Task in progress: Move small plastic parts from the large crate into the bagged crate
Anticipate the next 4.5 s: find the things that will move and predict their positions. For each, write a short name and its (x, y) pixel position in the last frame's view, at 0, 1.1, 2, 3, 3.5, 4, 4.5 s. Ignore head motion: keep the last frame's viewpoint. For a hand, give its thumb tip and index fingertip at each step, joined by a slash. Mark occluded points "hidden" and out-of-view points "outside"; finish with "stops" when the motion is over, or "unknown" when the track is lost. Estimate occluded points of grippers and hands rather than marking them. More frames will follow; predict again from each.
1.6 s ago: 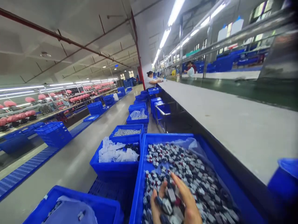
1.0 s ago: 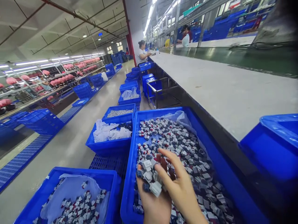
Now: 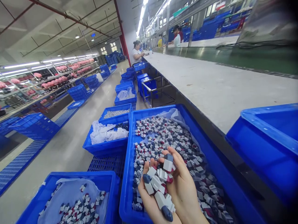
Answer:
handful of small plastic parts: (159, 184) (160, 186) (136, 184) (132, 189) (132, 189) (125, 194) (112, 198)
left hand: (145, 176)/(144, 165) (151, 178)/(148, 164) (120, 176)/(125, 158) (122, 179)/(126, 164) (124, 180)/(127, 164) (116, 181)/(119, 165) (98, 181)/(104, 175)
right hand: (173, 153)/(170, 148) (177, 157)/(176, 157) (150, 173)/(153, 160) (181, 162)/(172, 154) (184, 162)/(181, 156) (151, 163)/(147, 162) (122, 172)/(113, 172)

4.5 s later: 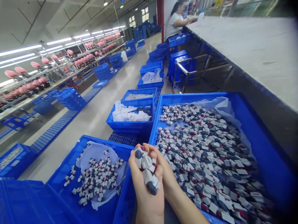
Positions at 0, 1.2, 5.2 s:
handful of small plastic parts: (147, 168) (225, 180) (175, 159)
left hand: (134, 150)/(140, 147) (222, 184)/(206, 148) unknown
right hand: (158, 149)/(146, 147) (238, 162)/(226, 142) (173, 167)/(173, 150)

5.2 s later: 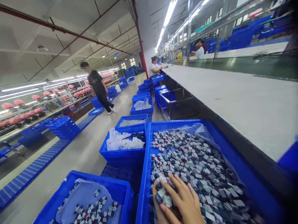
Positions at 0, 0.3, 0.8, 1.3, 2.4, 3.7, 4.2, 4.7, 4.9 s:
handful of small plastic parts: (164, 192) (164, 194) (164, 198) (169, 204) (180, 210) (182, 203) (190, 220) outside outside
right hand: (164, 203)/(160, 181) (178, 208)/(177, 189) (178, 212)/(177, 192) (176, 217)/(168, 198) (194, 217)/(192, 195) unknown

